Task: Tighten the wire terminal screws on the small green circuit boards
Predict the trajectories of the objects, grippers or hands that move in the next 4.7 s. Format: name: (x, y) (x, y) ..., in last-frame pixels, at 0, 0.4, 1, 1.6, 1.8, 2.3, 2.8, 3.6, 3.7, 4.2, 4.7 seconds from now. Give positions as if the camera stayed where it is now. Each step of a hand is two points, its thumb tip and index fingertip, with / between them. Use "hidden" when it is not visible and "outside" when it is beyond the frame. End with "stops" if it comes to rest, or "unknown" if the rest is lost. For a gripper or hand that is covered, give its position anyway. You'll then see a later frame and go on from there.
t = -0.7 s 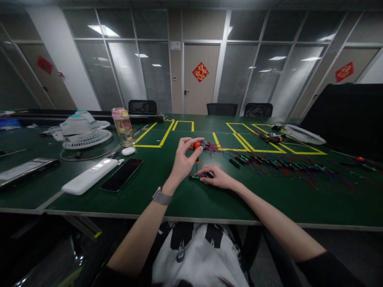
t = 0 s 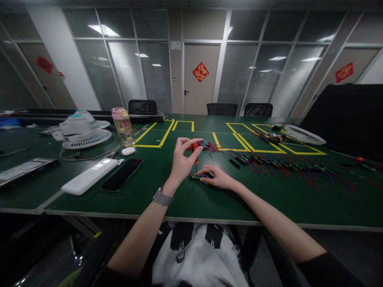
left hand: (201, 147)/(202, 140) (201, 147)/(201, 139) (199, 146)/(205, 137) (200, 147)/(202, 136) (200, 147)/(202, 136) (198, 147)/(202, 134) (199, 146)/(202, 137) (200, 147)/(201, 137) (200, 147)/(199, 137) (195, 144)/(201, 135) (193, 144)/(197, 133)

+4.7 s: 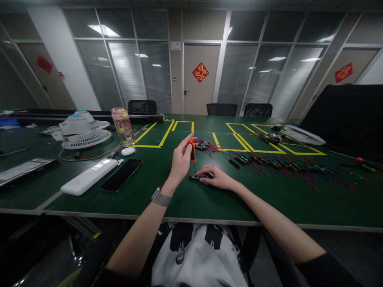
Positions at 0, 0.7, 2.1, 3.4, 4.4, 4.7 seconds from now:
orange and black screwdriver: (193, 156) (191, 156) (194, 157) (196, 157) (203, 155) (201, 156)
left hand: (192, 144)/(196, 133) (188, 141)/(191, 135) (192, 143)/(199, 135) (197, 145)/(199, 136) (208, 157)/(207, 144) (202, 154)/(209, 141)

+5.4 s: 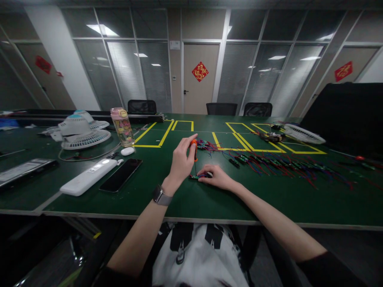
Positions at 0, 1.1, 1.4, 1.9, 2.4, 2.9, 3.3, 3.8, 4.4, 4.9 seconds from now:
orange and black screwdriver: (195, 156) (200, 150) (201, 149) hidden hidden hidden hidden hidden hidden (199, 146)
left hand: (195, 144)/(198, 135) (205, 152)/(205, 141) (206, 151)/(205, 141) (204, 148)/(203, 140) (203, 146)/(200, 137) (202, 146)/(199, 137) (204, 147)/(202, 137) (200, 149)/(203, 137) (202, 151)/(208, 140) (200, 147)/(206, 138)
right hand: (198, 180)/(197, 178) (205, 167)/(203, 170) (170, 208)/(162, 199) (153, 203)/(159, 194) (167, 208)/(160, 194) (159, 212)/(160, 196) (167, 219)/(161, 196) (211, 160)/(207, 160) (196, 180)/(195, 176) (196, 179)/(197, 178)

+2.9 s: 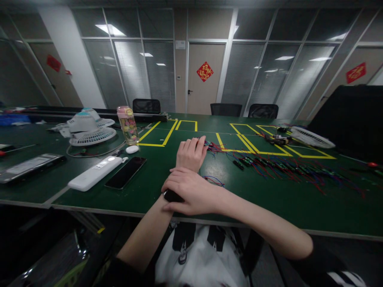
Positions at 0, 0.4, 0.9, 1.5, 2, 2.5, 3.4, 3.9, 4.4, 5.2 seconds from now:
orange and black screwdriver: hidden hidden hidden hidden (204, 147) (201, 154) (201, 157) stops
left hand: (207, 147)/(204, 138) (209, 147)/(207, 138) (205, 150)/(208, 137) (207, 151)/(213, 141) (205, 148)/(212, 138) (210, 150)/(210, 141) (203, 145)/(207, 139) (201, 144)/(206, 134) (202, 145)/(208, 136) (203, 146)/(209, 137)
right hand: (163, 211)/(164, 195) (171, 219)/(165, 195) (216, 161)/(212, 161) (199, 180)/(198, 176) (199, 180)/(201, 179) (199, 180)/(201, 179) (199, 180)/(201, 178) (199, 173)/(199, 167) (201, 173)/(200, 166) (202, 180)/(199, 177)

